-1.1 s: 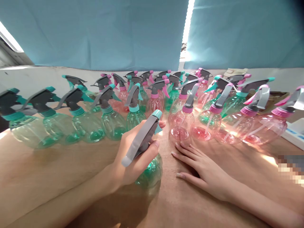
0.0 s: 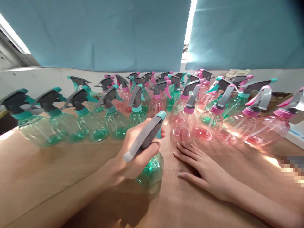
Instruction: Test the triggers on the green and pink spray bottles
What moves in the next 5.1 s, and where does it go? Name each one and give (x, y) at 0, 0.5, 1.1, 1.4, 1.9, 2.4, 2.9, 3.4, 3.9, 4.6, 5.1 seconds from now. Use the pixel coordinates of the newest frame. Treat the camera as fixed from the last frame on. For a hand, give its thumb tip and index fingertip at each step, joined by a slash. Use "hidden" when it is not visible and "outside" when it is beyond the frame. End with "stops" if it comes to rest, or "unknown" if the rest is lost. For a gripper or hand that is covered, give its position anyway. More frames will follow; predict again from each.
green spray bottle: (151, 162) (151, 159) (152, 158) (152, 159) (152, 159) (152, 159) (153, 157) (151, 158) (148, 154) (159, 126) (160, 121)
left hand: (159, 145)/(163, 139) (162, 138)/(164, 126) (163, 138)/(165, 126) (161, 137)/(165, 125) (161, 138)/(166, 126) (158, 139)/(162, 132) (162, 133)/(166, 122) (167, 133)/(166, 120) (161, 148)/(158, 120) (141, 172)/(148, 158) (155, 169)/(159, 157)
right hand: (181, 176)/(173, 154) (181, 176)/(173, 153) (181, 175)/(173, 153) (181, 175)/(173, 153) (181, 175)/(173, 153) (180, 175)/(173, 153) (172, 175)/(170, 155) (146, 184)/(153, 141) (139, 169)/(143, 144) (153, 132)/(164, 108) (155, 126)/(162, 104)

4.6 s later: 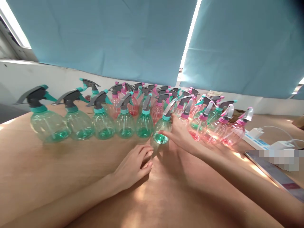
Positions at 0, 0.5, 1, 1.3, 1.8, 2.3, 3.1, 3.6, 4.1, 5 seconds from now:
green spray bottle: (163, 127) (164, 123) (164, 120) stops
pink spray bottle: (183, 118) (183, 118) (183, 118) (183, 118) (183, 122) (188, 133) (185, 159) (182, 155) (180, 150) (183, 145)
left hand: (150, 163)/(155, 151) (160, 161)/(162, 152) (160, 162)/(162, 151) (160, 157)/(164, 148) (168, 147)/(169, 141) (176, 138)/(172, 134) (185, 142)/(189, 135) unknown
right hand: (158, 131)/(167, 113) (159, 127)/(165, 110) (181, 129)/(181, 123) (184, 123)/(189, 116) (177, 121)/(183, 115) (182, 135)/(187, 124) (169, 182)/(173, 148) (181, 164)/(176, 145) (183, 167)/(177, 144) (184, 163)/(178, 145)

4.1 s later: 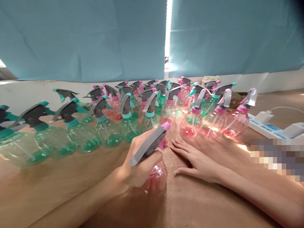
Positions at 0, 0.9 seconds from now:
pink spray bottle: (153, 170) (158, 160)
left hand: (159, 153)/(163, 150) (163, 148)/(171, 135)

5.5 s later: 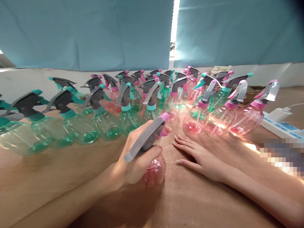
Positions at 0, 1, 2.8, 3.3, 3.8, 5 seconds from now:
pink spray bottle: (153, 163) (153, 163) (153, 162) (153, 162) (154, 162) (159, 161)
left hand: (157, 146)/(168, 138) (163, 146)/(175, 129) (158, 145)/(163, 142) unknown

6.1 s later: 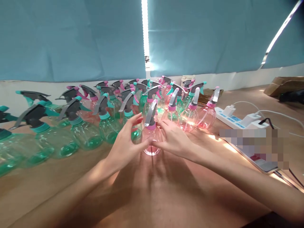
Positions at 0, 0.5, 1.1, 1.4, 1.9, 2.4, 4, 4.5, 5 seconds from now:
pink spray bottle: (152, 136) (152, 121) stops
pink spray bottle: (171, 116) (171, 116) (171, 116) (171, 116) (170, 116) (176, 130) hidden (116, 168) (117, 165)
left hand: (152, 137)/(145, 116) (131, 163)/(133, 154) (139, 154)/(141, 149) (148, 152)/(149, 146) (159, 147)/(159, 140) (171, 130)/(166, 124) unknown
right hand: (149, 142)/(152, 127) (150, 125)/(156, 118) (151, 124)/(155, 113) (175, 116)/(177, 111) (166, 113)/(173, 110) (171, 127)/(178, 125) (151, 177)/(146, 152) (154, 174)/(148, 152) (154, 170)/(147, 152)

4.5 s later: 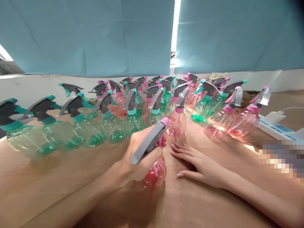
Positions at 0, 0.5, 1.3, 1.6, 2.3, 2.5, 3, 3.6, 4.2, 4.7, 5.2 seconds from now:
pink spray bottle: (153, 166) (155, 161) (157, 159) (156, 159) (155, 161) (154, 162) (155, 160) (156, 157) (158, 158) (155, 158) (154, 161)
left hand: (160, 149)/(162, 150) (161, 144)/(157, 146) (161, 142)/(167, 136) (162, 141)/(159, 145) (158, 146)/(160, 148) (158, 147)/(160, 148) (164, 140)/(162, 141) (169, 149)/(170, 126) (167, 152)/(168, 126) (166, 146)/(165, 140) (166, 147)/(167, 141)

